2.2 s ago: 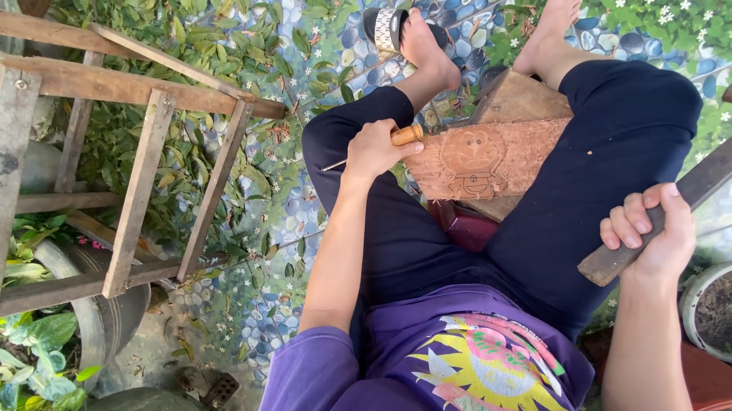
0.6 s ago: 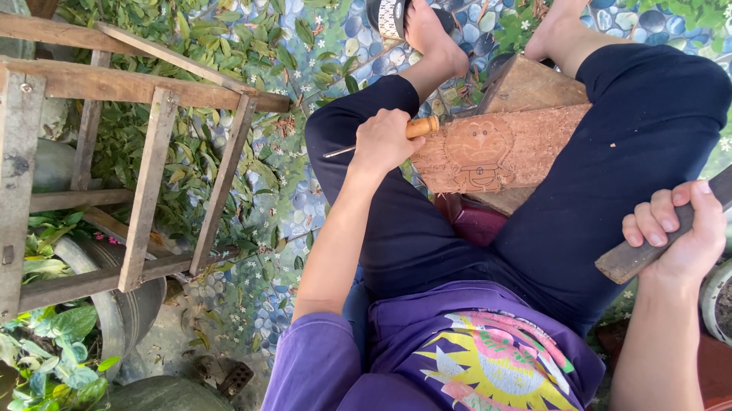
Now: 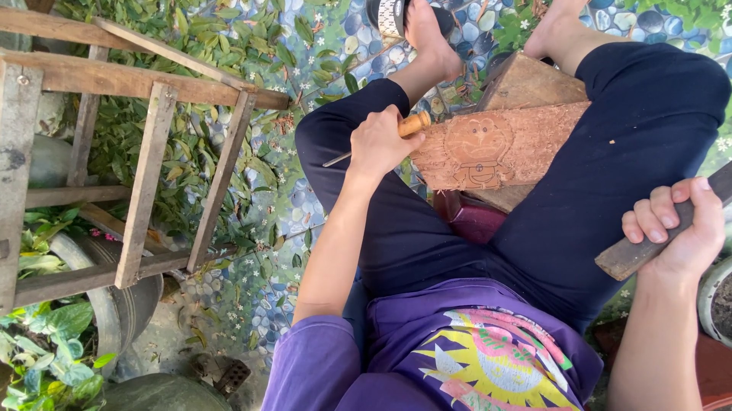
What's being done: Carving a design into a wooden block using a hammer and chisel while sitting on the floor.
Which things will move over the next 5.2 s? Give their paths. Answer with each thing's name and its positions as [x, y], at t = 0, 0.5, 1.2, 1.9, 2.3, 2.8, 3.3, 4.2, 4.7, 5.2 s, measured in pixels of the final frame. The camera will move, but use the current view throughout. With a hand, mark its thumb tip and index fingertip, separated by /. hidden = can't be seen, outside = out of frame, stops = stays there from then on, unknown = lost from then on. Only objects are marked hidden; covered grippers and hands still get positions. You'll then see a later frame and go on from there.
wood-handled chisel: [382, 139] [383, 138] [395, 132] [534, 123] [523, 122] [531, 126] [529, 130] [526, 132] [521, 129] [518, 132]
claw hammer: [711, 192] [704, 191] [703, 231] [682, 178] [681, 171] [686, 170] outside [706, 213] outside [683, 228]
left hand: [420, 135]/[398, 131] [416, 138]/[398, 127] [423, 124]/[415, 128] [576, 104]/[554, 120] [571, 97]/[543, 123] [564, 116]/[555, 120] [549, 132]/[544, 134] [549, 131]/[541, 136] [539, 130]/[536, 134] [537, 131]/[531, 134]
right hand: [696, 179]/[679, 202] [693, 178]/[676, 201] [685, 215]/[669, 237] [654, 178]/[636, 200] [652, 173]/[636, 195] [642, 187]/[631, 206] [664, 237]/[664, 250] [641, 242]/[643, 259] [700, 266]/[721, 276] [626, 251]/[644, 253]

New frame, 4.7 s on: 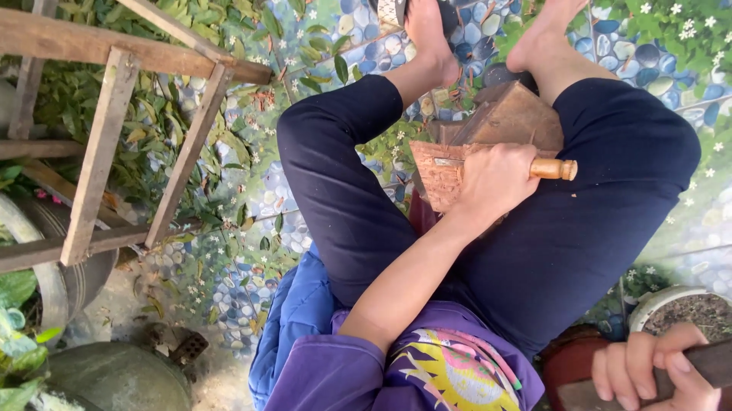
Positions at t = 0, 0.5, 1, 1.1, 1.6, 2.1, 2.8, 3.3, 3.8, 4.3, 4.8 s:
wood-handled chisel: [507, 166] [503, 167] [495, 168] [495, 168] [487, 173] [483, 170] [468, 166] [456, 160] [497, 171] [499, 187] [498, 179]
claw hammer: [715, 365] [634, 312] [580, 263] [647, 289] [689, 342] [616, 305] [681, 341] [643, 289] [678, 349] [582, 284] [572, 281]
carved reddish wooden plank: [485, 183] [485, 183] [485, 183] [485, 183] [485, 183] [485, 183] [485, 183] [470, 177] [490, 194] [492, 195] [478, 195]
left hand: [524, 171]/[520, 174] [522, 171]/[515, 172] [521, 162]/[530, 157] [514, 160]/[519, 158] [501, 166]/[500, 170] [496, 164]/[494, 168] [486, 159]/[487, 161] [486, 164]/[484, 154] [526, 182]/[530, 171] [531, 183]/[518, 191] [522, 183]/[515, 181]
right hand: [641, 346]/[657, 364] [580, 319]/[595, 328] [541, 298]/[548, 315] [590, 319]/[589, 331] [615, 338]/[613, 352] [556, 318]/[559, 331] [599, 336]/[605, 350] [579, 319]/[576, 333] [600, 380]/[578, 378] [535, 314]/[534, 333] [529, 313]/[536, 333]

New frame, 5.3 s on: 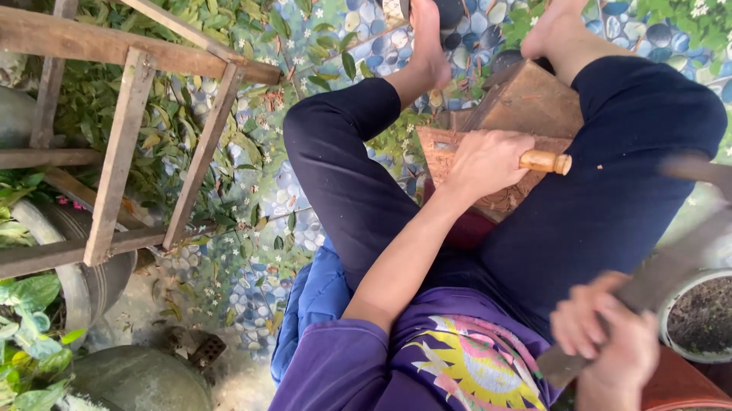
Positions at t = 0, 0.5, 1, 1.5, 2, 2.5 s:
wood-handled chisel: [507, 155] [499, 158] [494, 156] [489, 156] [488, 158] [473, 148]
claw hammer: [661, 276] [698, 336] [596, 239] [580, 242] [655, 259] [595, 227]
left hand: [523, 160]/[511, 163] [516, 156]/[508, 164] [509, 157]/[505, 161] [505, 156]/[502, 161] [502, 156]/[497, 162] [500, 140]/[487, 151]
right hand: [598, 304]/[596, 318] [626, 319]/[633, 344] [548, 271]/[556, 288] [543, 276]/[551, 288] [599, 299]/[594, 297] [549, 262]/[552, 270]

